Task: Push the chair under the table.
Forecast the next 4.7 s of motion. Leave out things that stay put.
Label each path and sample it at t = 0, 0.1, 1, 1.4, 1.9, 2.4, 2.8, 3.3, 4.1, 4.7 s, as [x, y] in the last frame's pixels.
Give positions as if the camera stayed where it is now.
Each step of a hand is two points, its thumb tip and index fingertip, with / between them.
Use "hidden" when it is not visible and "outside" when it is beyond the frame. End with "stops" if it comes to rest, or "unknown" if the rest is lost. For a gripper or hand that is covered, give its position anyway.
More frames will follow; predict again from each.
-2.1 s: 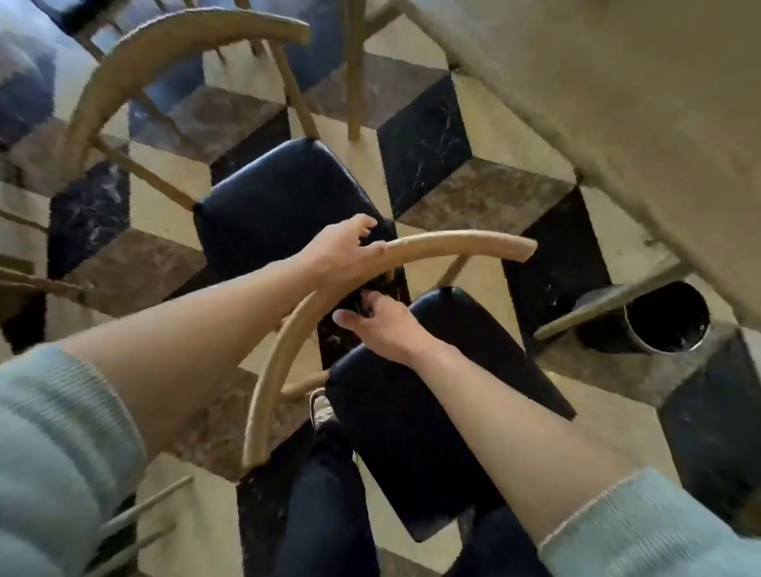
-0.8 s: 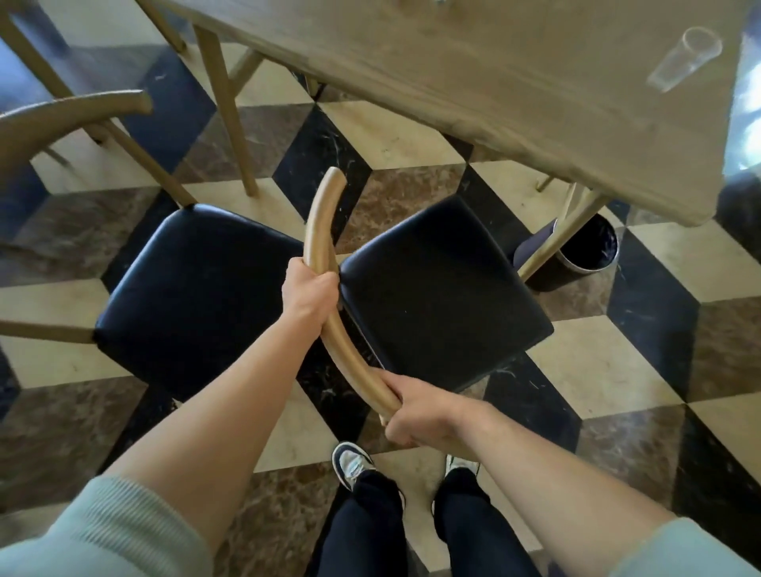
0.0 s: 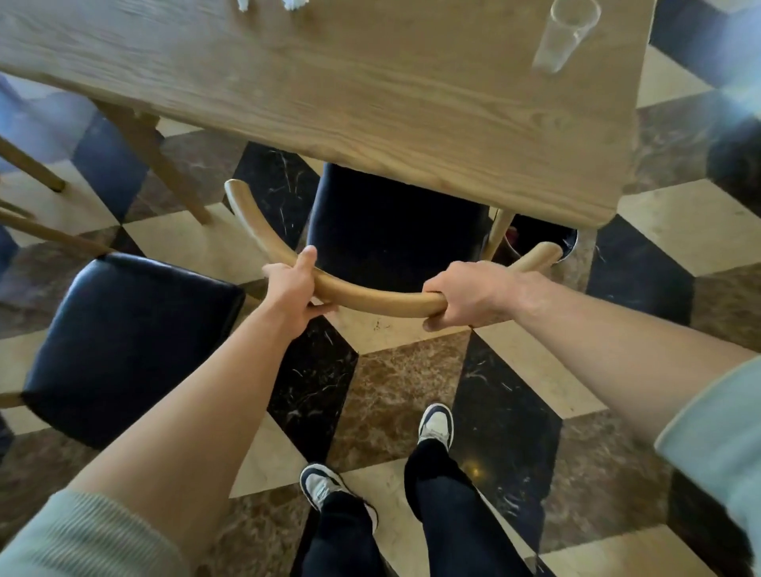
wooden chair with black seat: [398, 238] [398, 240] [369, 215] [369, 215] [369, 215] [369, 215] [369, 215] [369, 215] hidden hidden
wooden chair with black seat: [119, 339] [119, 339] [119, 339] [119, 339] [78, 320] [16, 300] [34, 218] [97, 147] outside hidden
left hand: [312, 251]/[290, 262] [313, 247]/[293, 260] outside/[1, 334] outside outside outside outside [25, 160]/[28, 167] outside outside
right hand: [424, 326]/[431, 312] [422, 325]/[431, 310] [77, 293]/[98, 295] outside outside outside outside [125, 203]/[116, 199] outside outside

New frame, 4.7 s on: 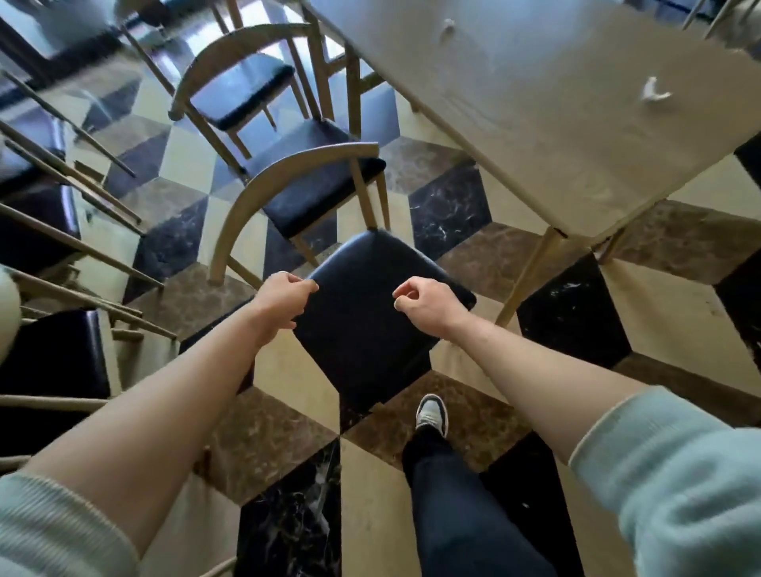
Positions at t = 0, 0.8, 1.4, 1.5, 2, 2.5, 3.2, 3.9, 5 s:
wooden chair with black seat: [357, 297] [358, 293] [379, 245] [390, 232] [433, 209] [449, 222] [455, 211] stops
wooden chair with black seat: [303, 173] [303, 173] [303, 173] [303, 173] [303, 173] [303, 173] [303, 173] [314, 173] [355, 134]
left hand: [314, 285]/[311, 290] [321, 170]/[320, 164] [299, 150]/[297, 151] [305, 148]/[302, 151] [364, 148]/[357, 160] [388, 157]/[376, 175] [254, 91]/[250, 102] [217, 34]/[217, 31] [264, 49]/[264, 59]
right hand: [395, 298]/[393, 298] [228, 192]/[245, 216] [246, 203]/[261, 198] [268, 207]/[274, 204] [375, 208]/[376, 205] [405, 223]/[406, 219] [317, 122]/[331, 121] [188, 57]/[207, 69] [248, 96]/[252, 72]

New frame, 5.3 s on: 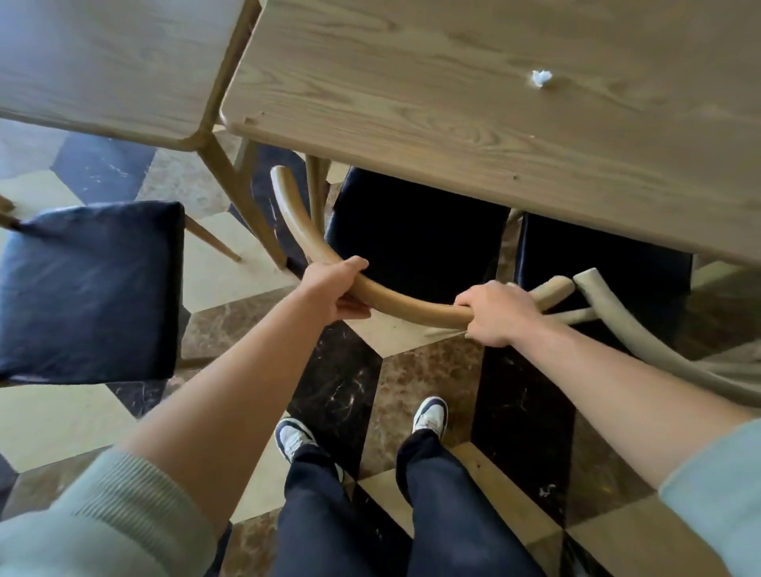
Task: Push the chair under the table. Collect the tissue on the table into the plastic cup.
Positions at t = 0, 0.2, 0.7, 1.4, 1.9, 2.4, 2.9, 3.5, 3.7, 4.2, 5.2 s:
wooden chair with black seat: [410, 250] [419, 252] [405, 234] [239, 203] [239, 203] [239, 203] [239, 203] [239, 203] [239, 203] [239, 203] hidden
wooden chair with black seat: [89, 292] [89, 292] [89, 292] [89, 292] [74, 289] [25, 297] outside [14, 182] outside outside hidden
left hand: [367, 271]/[349, 281] [370, 270]/[349, 277] [273, 261]/[278, 303] outside outside outside outside outside outside outside outside
right hand: [473, 325]/[455, 323] [482, 318]/[467, 322] [345, 293]/[333, 258] outside outside outside outside [14, 238]/[19, 242] [9, 239]/[17, 242] outside outside

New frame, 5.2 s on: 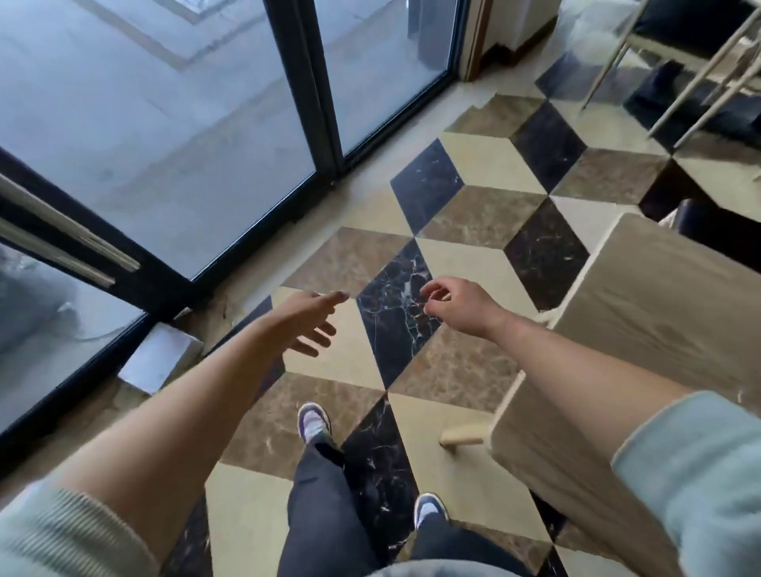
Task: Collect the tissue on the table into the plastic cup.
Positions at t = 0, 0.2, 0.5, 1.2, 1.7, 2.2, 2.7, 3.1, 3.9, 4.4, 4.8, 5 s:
wooden chair with black seat: [719, 226] [719, 226] [719, 226] [719, 226] [719, 226] [719, 226] outside outside [736, 312] [723, 304] outside outside
left hand: [347, 293]/[337, 317] [344, 184]/[336, 209] [448, 80]/[433, 100] [717, 6]/[680, 34] outside outside outside outside outside outside outside outside
right hand: [426, 306]/[421, 295] [428, 215]/[428, 210] [505, 129]/[507, 128] [732, 55]/[736, 61] outside outside outside outside outside [755, 207]/outside outside outside

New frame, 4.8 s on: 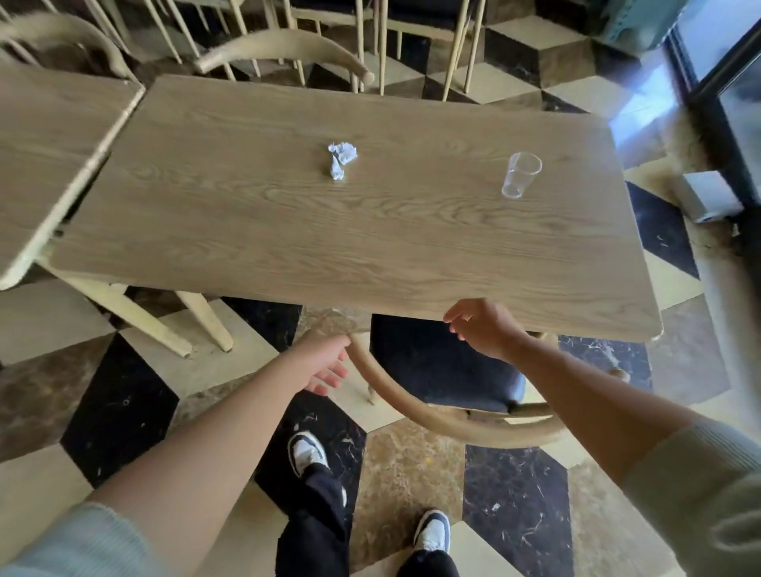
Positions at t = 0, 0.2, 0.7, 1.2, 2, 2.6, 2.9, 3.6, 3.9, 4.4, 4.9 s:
clear plastic cup: [521, 175] [521, 175] [521, 175] [486, 171] [251, 163] [83, 213] outside outside outside outside outside
large crumpled white tissue: [341, 158] [341, 158] [341, 158] [341, 158] [333, 168] [92, 211] outside outside outside outside outside
left hand: [347, 341]/[344, 362] [294, 294]/[294, 308] [303, 215]/[303, 219] [363, 177]/[362, 178] [257, 175]/[250, 164] [100, 214]/[85, 214] outside outside outside outside outside
right hand: [461, 324]/[444, 326] [440, 288]/[424, 290] [480, 182]/[505, 155] [472, 171]/[503, 153] [326, 168]/[325, 163] [87, 200]/[85, 207] outside outside outside outside outside

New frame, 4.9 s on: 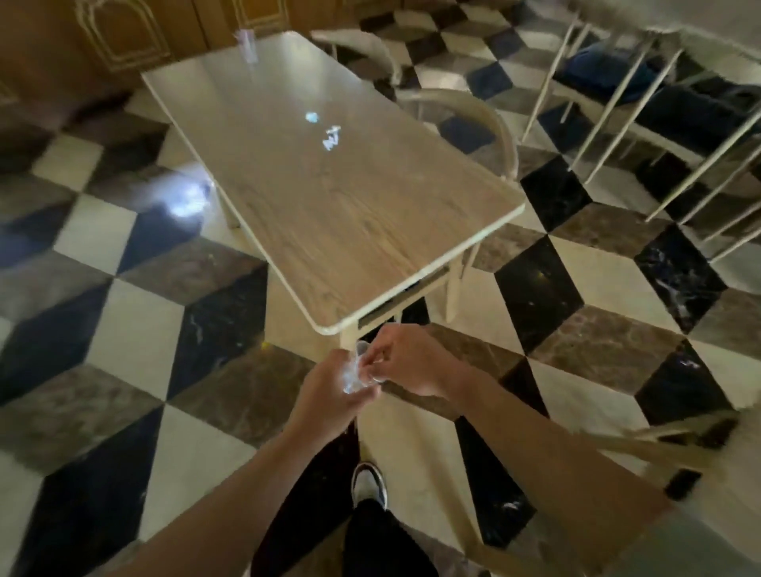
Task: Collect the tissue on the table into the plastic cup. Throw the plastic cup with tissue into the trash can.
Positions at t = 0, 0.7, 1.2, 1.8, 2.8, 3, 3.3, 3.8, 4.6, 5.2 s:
clear plastic cup: [356, 371] [212, 175] [249, 122] [276, 115] [217, 75] [200, 66] [193, 62] [211, 50] [209, 36] [191, 31]
clear plastic cup: [246, 45] [246, 45] [246, 45] [246, 45] [246, 45] [246, 45] [246, 45] [246, 45] [250, 41] [193, 20]
large crumpled white tissue: [352, 376] [203, 174] [243, 118] [270, 110] [212, 72] [195, 63] [189, 59] [205, 47] [204, 34] [187, 28]
small crumpled white tissue: hidden [218, 179] [250, 146] [277, 118] hidden hidden hidden hidden hidden hidden
twisted white tissue: [487, 390] [219, 175] [252, 143] [280, 116] hidden hidden hidden hidden hidden hidden
crumpled white tissue: [329, 143] [329, 143] [329, 143] [337, 122] [208, 52] [195, 57] [194, 62] [200, 52] [208, 38] hidden
small white tissue scrap: [334, 130] [334, 130] [334, 130] [336, 127] [214, 59] [200, 64] [200, 68] [205, 58] [212, 43] hidden
crumpled white tissue: [312, 117] [312, 117] [312, 117] [312, 117] [211, 52] [197, 59] [198, 63] [203, 53] [210, 38] hidden
left hand: [375, 390]/[362, 370] [220, 180]/[222, 171] [253, 130]/[261, 118] [271, 121]/[277, 109] [217, 80]/[219, 72] [202, 68]/[207, 63] [192, 62]/[197, 64] [210, 51]/[213, 50] [204, 41]/[211, 34] [191, 34]/[198, 30]
right hand: [361, 367]/[360, 369] [218, 152]/[205, 139] [249, 128]/[254, 124] [330, 124]/[339, 117] [200, 50]/[212, 48] [191, 42]/[194, 39] [192, 27]/[184, 26] [213, 57]/[207, 51] [234, 38]/[257, 32] [183, 6]/[196, 21]

